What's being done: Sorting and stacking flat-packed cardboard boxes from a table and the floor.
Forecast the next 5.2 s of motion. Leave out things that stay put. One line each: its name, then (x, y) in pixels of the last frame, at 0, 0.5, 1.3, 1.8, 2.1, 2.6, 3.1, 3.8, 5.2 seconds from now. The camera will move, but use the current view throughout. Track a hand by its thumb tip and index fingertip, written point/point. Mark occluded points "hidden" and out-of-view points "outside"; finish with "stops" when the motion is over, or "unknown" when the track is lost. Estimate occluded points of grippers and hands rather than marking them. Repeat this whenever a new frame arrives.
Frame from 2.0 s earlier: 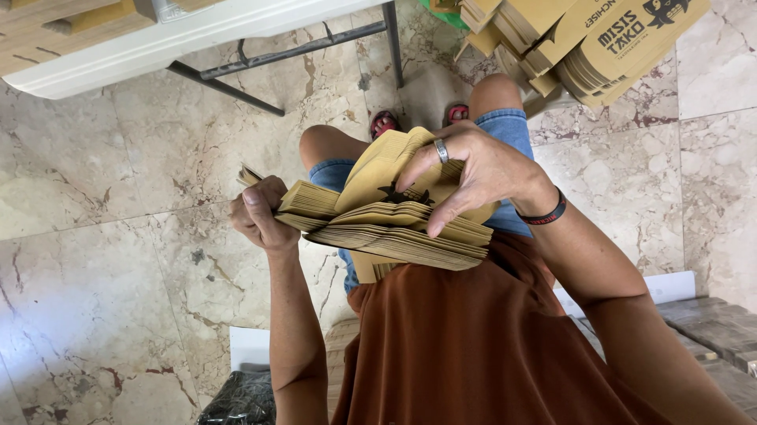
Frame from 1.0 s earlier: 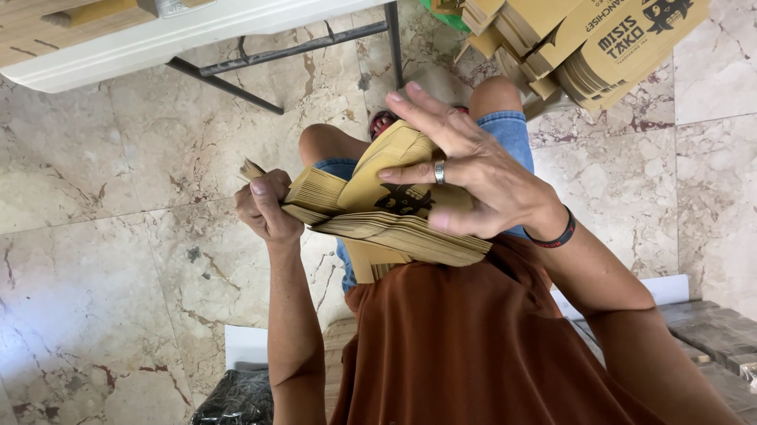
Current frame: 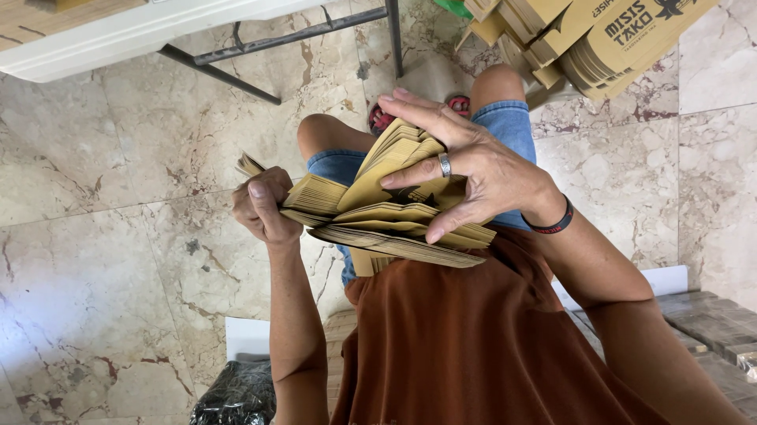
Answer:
left hand: (255, 184)/(277, 215) (261, 180)/(281, 214) (262, 186)/(281, 218) (262, 184)/(282, 218) (264, 180)/(283, 215) (265, 177)/(282, 212) (266, 184)/(283, 218) (270, 179)/(285, 214) (274, 183)/(286, 217)
right hand: (429, 242)/(387, 186) (421, 172)/(380, 177) (422, 251)/(381, 190) (425, 249)/(382, 187) (402, 185)/(385, 162) (410, 265)/(373, 194) (421, 258)/(377, 194) (400, 188)/(380, 167) (420, 267)/(376, 202)

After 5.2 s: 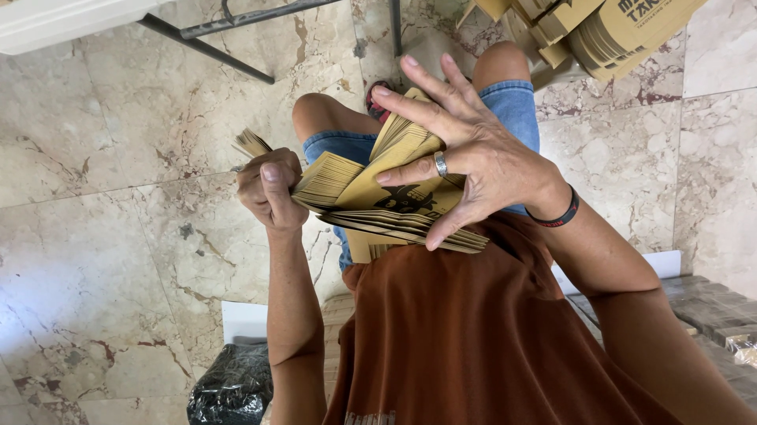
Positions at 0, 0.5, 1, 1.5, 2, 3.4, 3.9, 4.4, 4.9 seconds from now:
thick stack of flat brown printed cardboard boxes: (374, 191) (378, 187) (374, 187) (373, 189) (375, 188) (401, 156) (406, 177) (415, 193) (437, 201)
thin bundle of flat brown printed cardboard boxes: hidden hidden hidden hidden hidden (409, 217) outside outside outside
left hand: (269, 163)/(283, 200) (271, 156)/(284, 193) (274, 149)/(283, 189) (274, 155)/(282, 195) (274, 157)/(284, 195) (365, 129)/(361, 76) (398, 139)/(385, 92) (400, 168)/(404, 131) (419, 171)/(443, 138)
right hand: (423, 252)/(378, 184) (406, 177)/(380, 163) (411, 257)/(371, 176) (420, 248)/(376, 181) (417, 239)/(378, 181) (535, 231)/(514, 214) outside outside/(689, 21) (410, 174)/(469, 141)

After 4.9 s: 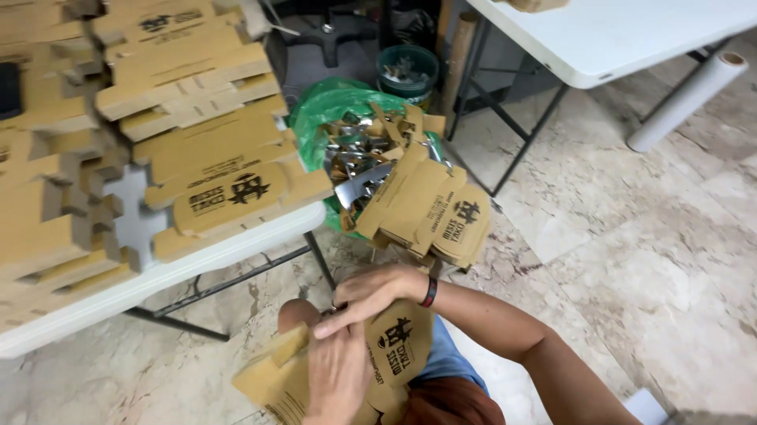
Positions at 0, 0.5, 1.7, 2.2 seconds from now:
thick stack of flat brown printed cardboard boxes: (361, 360) (352, 371) (411, 250) (356, 307)
left hand: (348, 347)/(357, 318) (328, 392)/(323, 377) (340, 263)/(328, 259) (297, 347)/(269, 335)
right hand: (328, 334)/(363, 308) (331, 360)/(311, 342) (431, 242)/(446, 240) (411, 297)/(423, 298)

